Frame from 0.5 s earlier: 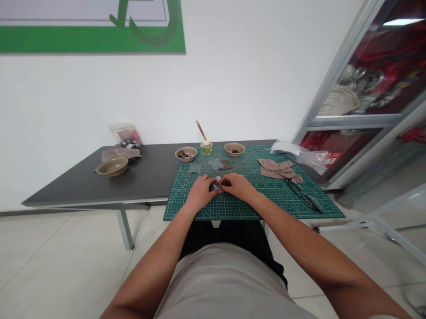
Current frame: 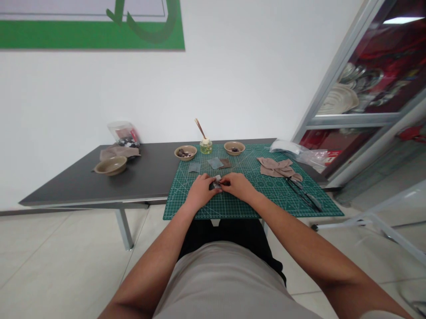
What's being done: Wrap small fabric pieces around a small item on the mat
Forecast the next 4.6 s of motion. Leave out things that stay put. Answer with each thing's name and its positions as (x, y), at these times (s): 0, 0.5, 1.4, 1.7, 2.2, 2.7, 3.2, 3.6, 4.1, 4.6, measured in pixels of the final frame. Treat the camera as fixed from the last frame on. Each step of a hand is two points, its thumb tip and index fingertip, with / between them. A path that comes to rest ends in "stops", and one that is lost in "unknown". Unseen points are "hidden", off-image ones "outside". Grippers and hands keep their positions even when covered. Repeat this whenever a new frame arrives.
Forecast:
small dark bead-like item: (214, 183) (213, 184) (213, 184) (213, 184) (214, 184) (213, 183) (212, 182) (211, 182) (202, 175) (204, 178)
gray fabric piece: (217, 181) (215, 182) (215, 182) (214, 181) (217, 182) (216, 182) (218, 184) (222, 180) (220, 173) (224, 171)
left hand: (220, 190)/(217, 181) (220, 190)/(217, 181) (220, 191)/(217, 181) (220, 190)/(217, 181) (220, 189)/(217, 182) (220, 188)/(216, 182) (215, 186)/(216, 178) (212, 182)/(215, 180) (206, 176)/(204, 170) (206, 180)/(208, 175)
right hand: (219, 187)/(217, 186) (218, 188)/(216, 189) (219, 188)/(217, 189) (220, 187)/(217, 188) (220, 187)/(217, 188) (218, 185)/(215, 185) (218, 184)/(214, 181) (214, 188)/(220, 181) (218, 183)/(218, 173) (221, 178)/(220, 178)

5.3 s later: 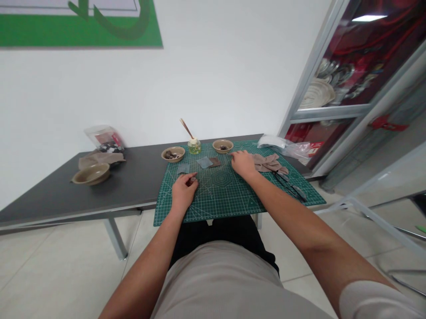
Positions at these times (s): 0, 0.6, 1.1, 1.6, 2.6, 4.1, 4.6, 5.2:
brown and gray fabric piece: (215, 161) (215, 161) (211, 163) (206, 159) (198, 164) (208, 176) (207, 183) (212, 172)
right hand: (234, 158)/(230, 156) (220, 161)/(223, 157) (211, 166)/(212, 165) (215, 162)/(216, 162) (205, 158)/(202, 163) (216, 177)/(212, 177) (219, 181)/(212, 186) (210, 174)/(209, 174)

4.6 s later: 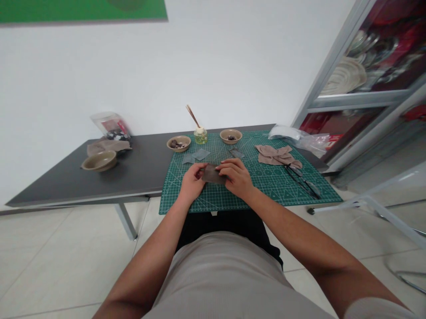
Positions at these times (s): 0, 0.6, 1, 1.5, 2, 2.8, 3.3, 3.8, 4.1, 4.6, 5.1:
small dark bead-like item: (201, 172) (203, 171) (209, 165) (204, 168) (205, 169) (204, 170) (204, 172) (205, 171) (205, 170) (204, 167) (206, 169)
brown and gray fabric piece: (213, 174) (218, 163) (219, 161) (207, 166) (210, 166) (208, 167) (207, 168) (208, 168) stops
right hand: (225, 173)/(218, 177) (216, 165)/(216, 165) (219, 162)/(215, 159) (215, 174)/(205, 163) (216, 172)/(208, 162) (216, 174)/(206, 163) (215, 175)/(204, 165) (216, 175)/(206, 164) (216, 175)/(206, 164) (220, 170)/(211, 160) (218, 172)/(208, 163)

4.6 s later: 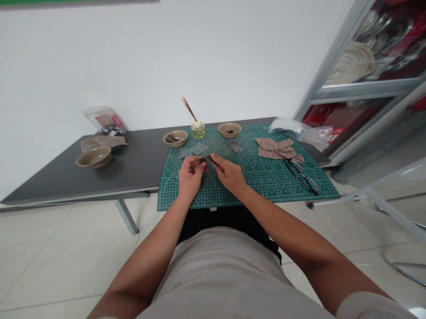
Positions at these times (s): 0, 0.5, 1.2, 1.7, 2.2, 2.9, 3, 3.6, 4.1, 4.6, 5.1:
left hand: (206, 164)/(202, 160) (208, 166)/(207, 166) (208, 167)/(206, 169) (208, 167)/(205, 170) (209, 167)/(206, 172) (209, 167)/(205, 170) (208, 168)/(205, 170) (208, 167)/(205, 167) (209, 167)/(206, 168) (209, 167)/(206, 168) (204, 163)/(207, 157)
right hand: (217, 166)/(208, 155) (216, 168)/(205, 158) (214, 170)/(203, 160) (214, 170)/(203, 161) (213, 171)/(202, 162) (214, 169)/(205, 158) (214, 170)/(204, 159) (215, 169)/(205, 157) (216, 168)/(206, 158) (215, 170)/(204, 160) (220, 163)/(214, 157)

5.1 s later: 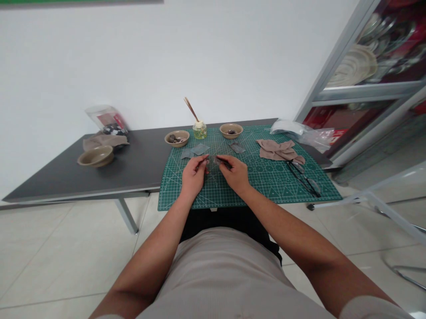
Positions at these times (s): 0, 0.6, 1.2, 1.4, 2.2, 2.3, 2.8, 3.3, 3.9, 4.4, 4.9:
left hand: (206, 163)/(209, 158) (210, 168)/(210, 162) (209, 168)/(212, 163) stops
right hand: (222, 164)/(216, 157) (215, 168)/(210, 164) (215, 166)/(211, 166) (215, 166)/(212, 166) (215, 167)/(213, 164) stops

